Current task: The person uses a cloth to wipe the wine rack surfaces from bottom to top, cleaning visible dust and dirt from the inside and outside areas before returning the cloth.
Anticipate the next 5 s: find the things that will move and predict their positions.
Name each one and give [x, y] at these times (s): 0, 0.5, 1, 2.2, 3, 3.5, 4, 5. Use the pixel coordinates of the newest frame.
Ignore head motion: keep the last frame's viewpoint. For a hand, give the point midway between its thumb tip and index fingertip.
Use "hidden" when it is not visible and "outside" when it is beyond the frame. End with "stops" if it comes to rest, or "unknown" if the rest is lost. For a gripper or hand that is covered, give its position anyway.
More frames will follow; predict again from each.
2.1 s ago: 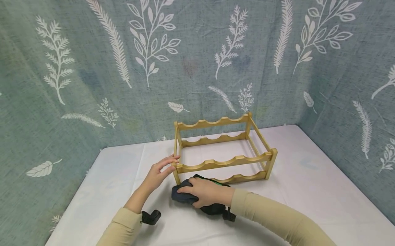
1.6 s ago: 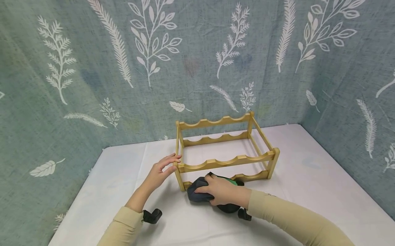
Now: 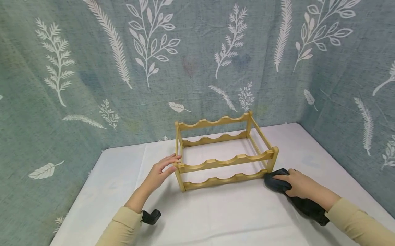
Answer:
dark gray cloth: [278, 181] [258, 183] [186, 196] [265, 181] [278, 159] [271, 174] [276, 159] [271, 182]
right hand: [270, 185] [249, 188] [182, 200] [256, 183] [272, 161] [263, 176] [272, 160] [263, 184]

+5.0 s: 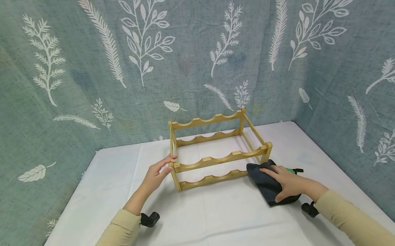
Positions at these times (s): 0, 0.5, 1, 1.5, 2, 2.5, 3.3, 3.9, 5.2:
dark gray cloth: [267, 181] [263, 179] [267, 164] [268, 155] [205, 177] [193, 172] [256, 160] [240, 173] [249, 164]
right hand: [258, 183] [257, 181] [263, 164] [262, 152] [203, 180] [190, 176] [251, 163] [237, 177] [244, 166]

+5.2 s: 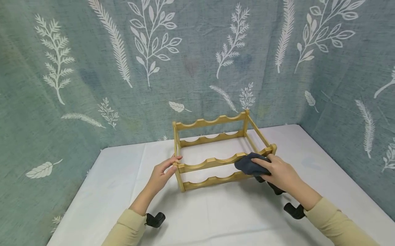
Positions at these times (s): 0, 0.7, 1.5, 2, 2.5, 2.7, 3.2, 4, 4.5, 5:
dark gray cloth: [254, 166] [289, 139] [269, 141] [267, 140] [210, 131] [204, 137] [196, 148] [191, 161] [205, 161] [244, 159]
wooden two-tier wine rack: [220, 149] [220, 150] [220, 152] [221, 153] [221, 154] [220, 156] [223, 164] [225, 169] stops
left hand: [173, 164] [172, 165] [169, 166] [167, 167] [168, 169] [168, 172] [168, 184] [168, 192] stops
right hand: [249, 168] [284, 138] [265, 139] [260, 137] [204, 130] [197, 136] [189, 148] [184, 161] [199, 157] [237, 154]

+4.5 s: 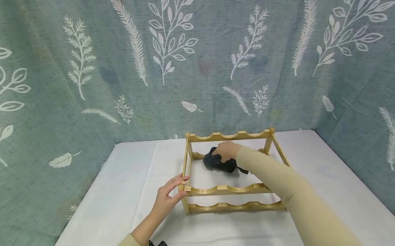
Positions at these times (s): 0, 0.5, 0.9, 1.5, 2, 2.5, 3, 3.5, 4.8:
dark gray cloth: [215, 161] [256, 162] [250, 162] [211, 162] [213, 158] [214, 153] [205, 145] [257, 143] [245, 146]
right hand: [210, 158] [248, 157] [241, 157] [207, 160] unknown

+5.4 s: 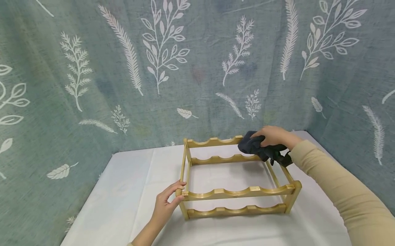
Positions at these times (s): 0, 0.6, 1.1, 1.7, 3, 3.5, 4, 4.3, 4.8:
dark gray cloth: [253, 145] [268, 125] [266, 128] [274, 142] [268, 157] [272, 168] [269, 175] [274, 171] [200, 223]
wooden two-tier wine rack: [234, 175] [234, 174] [234, 174] [221, 174] [221, 171] [228, 169] stops
left hand: [178, 192] [178, 191] [176, 191] [161, 161] [219, 204] [204, 197] [196, 184] [191, 186] [188, 186]
right hand: [248, 140] [263, 122] [261, 129] [270, 141] [267, 156] [271, 167] [267, 174] [269, 173] [200, 227]

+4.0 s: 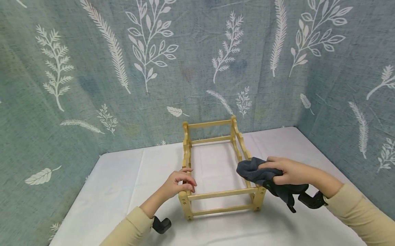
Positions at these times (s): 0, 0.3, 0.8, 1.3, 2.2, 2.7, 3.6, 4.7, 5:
dark gray cloth: [260, 174] [265, 170] [192, 224] [209, 219] [235, 219] [204, 219] [256, 211] [263, 209] [263, 204]
left hand: [187, 185] [181, 187] stops
right hand: [258, 172] [260, 172] [191, 229] [209, 221] [230, 225] [201, 223] [255, 216] [261, 211] [260, 207]

